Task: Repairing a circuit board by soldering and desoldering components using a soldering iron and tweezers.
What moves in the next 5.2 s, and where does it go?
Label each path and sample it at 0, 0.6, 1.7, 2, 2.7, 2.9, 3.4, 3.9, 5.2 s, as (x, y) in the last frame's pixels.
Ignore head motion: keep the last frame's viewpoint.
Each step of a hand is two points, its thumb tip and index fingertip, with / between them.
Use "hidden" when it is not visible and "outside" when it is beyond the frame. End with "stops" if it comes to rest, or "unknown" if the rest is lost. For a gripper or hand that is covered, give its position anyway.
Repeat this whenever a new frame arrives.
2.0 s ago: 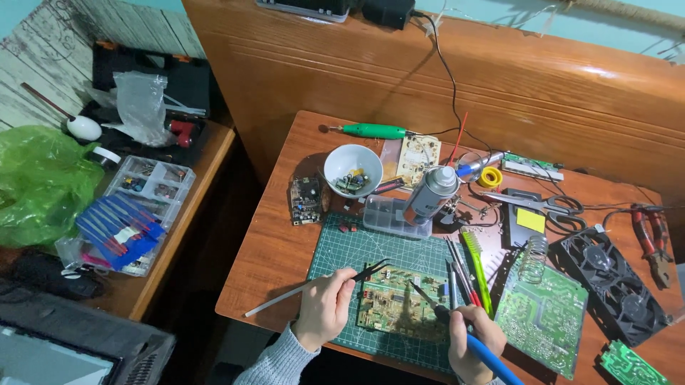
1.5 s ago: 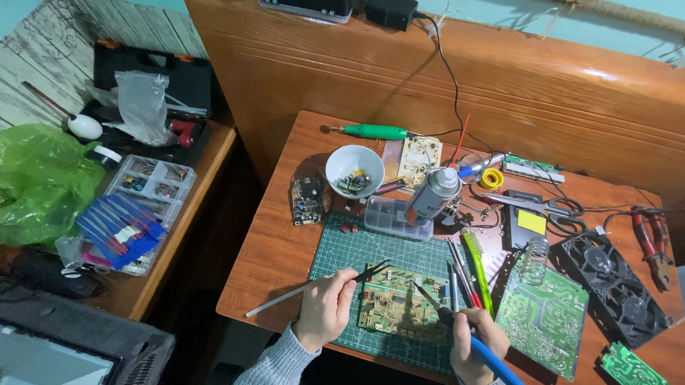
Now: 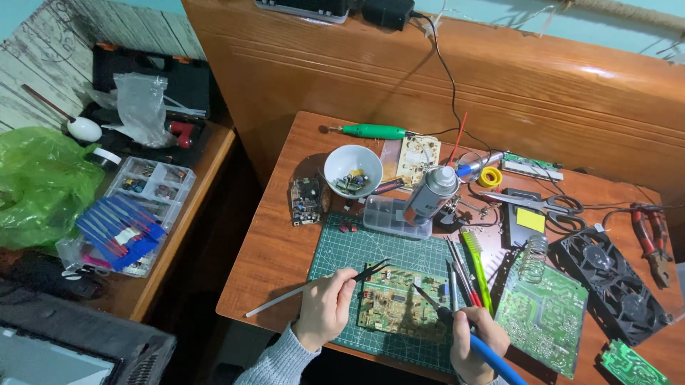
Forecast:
blue soldering iron: (474, 342) (473, 340) (474, 338) (473, 340) (467, 340) (465, 332) stops
black curved tweezers: (360, 277) (360, 277) (362, 279) (362, 279) (362, 282) (365, 281) (385, 291) (383, 294) (382, 296)
left hand: (350, 283)/(356, 275) (350, 282)/(357, 275) (353, 286)/(358, 276) (353, 285)/(358, 277) (354, 286)/(353, 290) (354, 289)/(349, 295) (373, 297)/(368, 305) (371, 300)/(370, 307) (373, 300)/(375, 305)
right hand: (461, 311)/(456, 318) (461, 309)/(456, 316) (464, 308)/(457, 316) (463, 312)/(457, 320) (454, 311)/(448, 319) (448, 301)/(445, 314) stops

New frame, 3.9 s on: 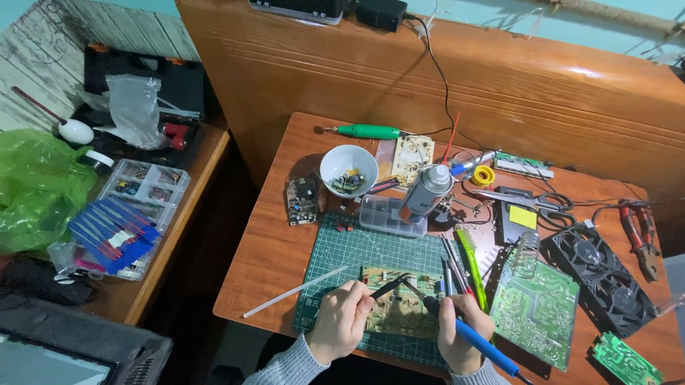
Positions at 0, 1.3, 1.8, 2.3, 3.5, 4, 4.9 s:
blue soldering iron: (460, 326) (460, 331) (457, 329) (457, 330) (452, 335) stops
right hand: (447, 296)/(443, 306) (448, 300)/(442, 309) (444, 299)/(440, 309) (446, 301)/(441, 309) (439, 305)/(436, 314) stops

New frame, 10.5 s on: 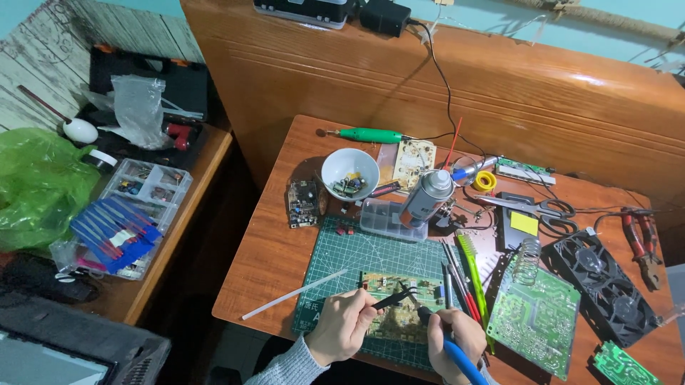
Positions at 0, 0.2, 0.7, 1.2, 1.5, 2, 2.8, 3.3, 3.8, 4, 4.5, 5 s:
blue soldering iron: (447, 345) (447, 345) (448, 345) (453, 336) (447, 338) (447, 344) (483, 338) (461, 335) (500, 344) (512, 320) (518, 302) (516, 294)
black curved tweezers: (384, 303) (385, 303) (384, 303) (383, 304) (383, 304) (383, 304) (387, 298) (415, 314) (421, 322) (412, 320) (399, 314) (398, 316)
left hand: (372, 307)/(370, 313) (372, 306)/(369, 313) (373, 306)/(370, 312) (373, 306)/(370, 313) (373, 307)/(369, 313) (373, 306)/(370, 312) (378, 304)/(380, 312) (400, 321)/(398, 329) (405, 329)/(404, 339) (398, 327)/(397, 335) (383, 322)/(382, 330) (382, 323)/(383, 331)
right hand: (435, 313)/(432, 321) (434, 312)/(432, 321) (435, 313)/(433, 322) (440, 304)/(437, 314) (433, 306)/(432, 317) (431, 319)/(431, 324) (468, 324)/(468, 315) (453, 338)/(459, 316) (495, 347)/(509, 332) (493, 323)/(525, 310) (496, 312)/(537, 294) (502, 311)/(537, 293)

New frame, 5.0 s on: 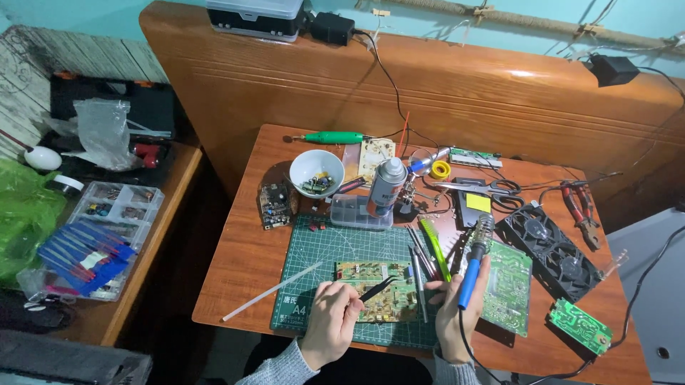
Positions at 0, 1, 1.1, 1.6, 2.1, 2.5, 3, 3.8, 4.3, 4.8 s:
black curved tweezers: (370, 293) (357, 289) (351, 280) (348, 268) (336, 293) (327, 299) stops
tan and green circuit board: (376, 291) (376, 291) (375, 288) (372, 261) stops
translucent glue stick: (273, 291) (273, 291) (273, 291) (273, 291) (273, 291) (273, 291) (276, 288) (320, 317) stops
silver craft knife: (418, 286) (418, 286) (418, 286) (418, 286) (418, 286) (418, 286) (418, 286) (418, 289) (397, 324) (406, 360)
left hand: (355, 300)/(358, 309) (347, 296)/(346, 305) (339, 289)/(342, 297) (338, 274)/(338, 284) (328, 297)/(323, 301) (321, 301)/(317, 300) (304, 272)/(305, 257) (367, 311)/(365, 311) (358, 309)/(364, 308) (360, 308)/(360, 314)
right hand: (460, 275)/(490, 257) (410, 310)/(416, 288) (405, 308)/(409, 284) (392, 289)/(392, 267) (412, 309)/(410, 289) (423, 303)/(427, 285) (418, 304)/(431, 282) (420, 304)/(426, 305) (406, 330)/(390, 308) (397, 329)/(387, 329)

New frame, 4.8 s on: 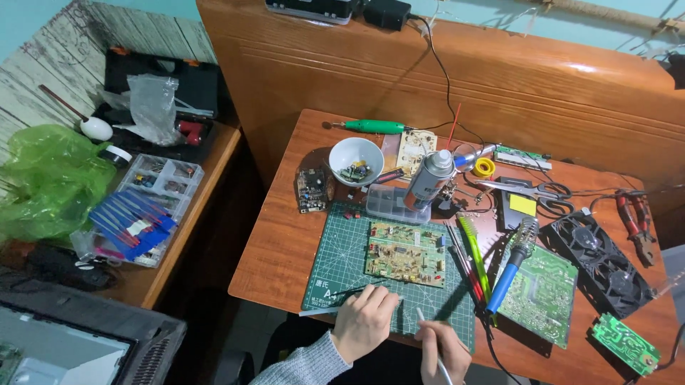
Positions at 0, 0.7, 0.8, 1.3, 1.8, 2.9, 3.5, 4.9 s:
silver craft knife: (437, 356) (417, 345) (418, 345) (417, 346) (416, 344) (424, 345) stops
right hand: (430, 324)/(418, 323) (410, 327)/(416, 335) (410, 326)/(416, 336) (411, 328)/(416, 338) (409, 325)/(413, 335) (413, 327)/(417, 336) (410, 324)/(413, 329) (419, 326)/(412, 323)

